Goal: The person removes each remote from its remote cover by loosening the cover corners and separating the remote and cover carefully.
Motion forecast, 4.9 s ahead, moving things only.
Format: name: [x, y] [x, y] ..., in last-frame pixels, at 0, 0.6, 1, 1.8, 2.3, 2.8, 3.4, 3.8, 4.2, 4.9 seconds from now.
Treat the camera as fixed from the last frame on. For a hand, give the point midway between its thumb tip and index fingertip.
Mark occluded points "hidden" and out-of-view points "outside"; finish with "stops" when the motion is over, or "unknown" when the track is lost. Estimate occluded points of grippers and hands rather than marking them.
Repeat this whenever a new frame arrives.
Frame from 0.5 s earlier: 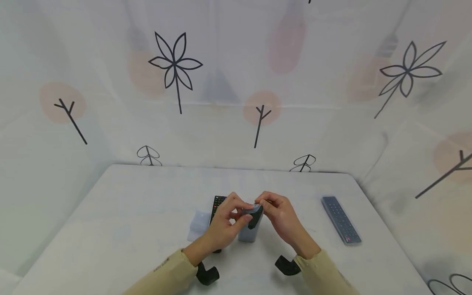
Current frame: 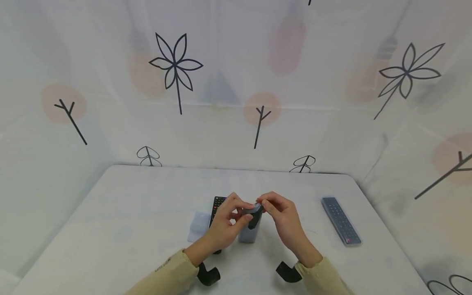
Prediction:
left hand: [258, 213] [259, 214] [259, 213] [256, 211] [253, 208] [252, 208] [253, 203] [249, 204] [248, 211] [248, 215]
right hand: [266, 202] [266, 205] [263, 210] [263, 209] [263, 209] [263, 209] [264, 210] [268, 208] [266, 211] [266, 216]

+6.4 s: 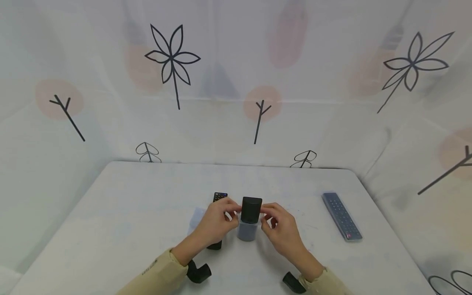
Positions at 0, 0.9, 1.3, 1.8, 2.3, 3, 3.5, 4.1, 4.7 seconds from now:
black remote with white label: [250, 217] [250, 220] [250, 221] [250, 224] [250, 223] [250, 223] [250, 222] [252, 221] [249, 227]
translucent blue remote cover: [248, 230] [248, 234] [248, 236] [249, 238] [249, 237] [249, 238] [249, 237] [247, 236] [244, 240]
left hand: [246, 216] [244, 224] [245, 226] [245, 231] [245, 232] [245, 231] [246, 231] [247, 223] [253, 216]
right hand: [267, 217] [266, 225] [265, 227] [265, 229] [270, 219] [266, 210] [261, 212] [263, 212] [261, 218]

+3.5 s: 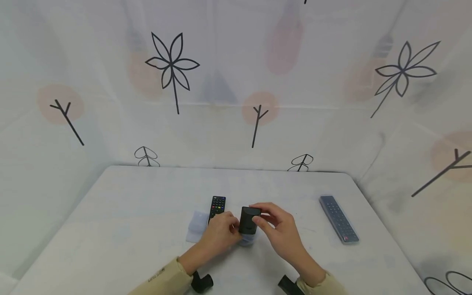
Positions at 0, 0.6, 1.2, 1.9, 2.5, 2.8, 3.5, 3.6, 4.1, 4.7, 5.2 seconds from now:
black remote with white label: [249, 224] [250, 223] [247, 229] [248, 230] [253, 222] [252, 217] [249, 210] [249, 210] [248, 209] [249, 213] [252, 214]
translucent blue remote cover: [247, 239] [246, 238] [242, 243] [237, 238] [236, 222] [233, 218] [228, 208] [228, 208] [226, 204] [228, 207] [229, 208]
left hand: [245, 233] [246, 225] [251, 218] [247, 220] [240, 212] [237, 208] [231, 201] [230, 200] [228, 199] [232, 203] [230, 206]
right hand: [259, 214] [261, 214] [259, 220] [264, 219] [273, 210] [275, 208] [281, 205] [280, 204] [278, 207] [277, 212] [281, 213]

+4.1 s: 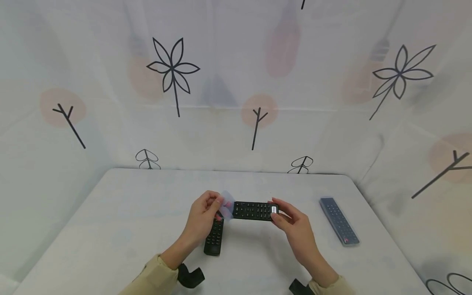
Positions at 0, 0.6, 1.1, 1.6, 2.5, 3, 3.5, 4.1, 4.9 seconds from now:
black remote with white label: [248, 211] [249, 215] [253, 216] [254, 216] [255, 217] [256, 220] stops
translucent blue remote cover: [226, 206] [228, 208] [229, 210] [228, 210] [225, 211] [225, 212] stops
left hand: [228, 200] [232, 204] [230, 208] [228, 209] [222, 210] [221, 211] [221, 213] [224, 209] [221, 207]
right hand: [278, 208] [276, 214] [281, 215] [281, 216] [283, 218] [285, 220] [286, 220] [285, 219] [289, 220]

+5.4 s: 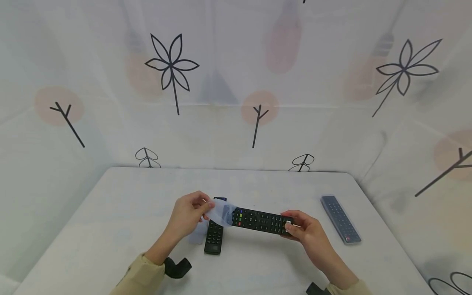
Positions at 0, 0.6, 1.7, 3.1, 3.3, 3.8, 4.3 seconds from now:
black remote with white label: [259, 220] [260, 222] [264, 223] [282, 231] [279, 234] [276, 239] [274, 245]
translucent blue remote cover: [221, 212] [219, 212] [218, 214] [205, 207] [208, 207] [219, 211] [229, 212]
left hand: [219, 206] [217, 205] [216, 207] [205, 203] [208, 204] [223, 207] [234, 207]
right hand: [290, 220] [291, 221] [295, 222] [312, 226] [309, 226] [306, 226] [301, 222]

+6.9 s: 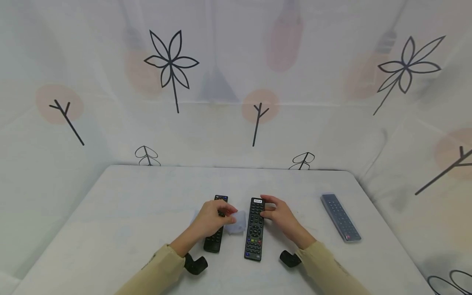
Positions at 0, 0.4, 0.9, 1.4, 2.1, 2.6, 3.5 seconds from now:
right hand: [268, 206] [266, 207] [267, 206] [281, 203] [324, 202] [350, 208] [358, 219]

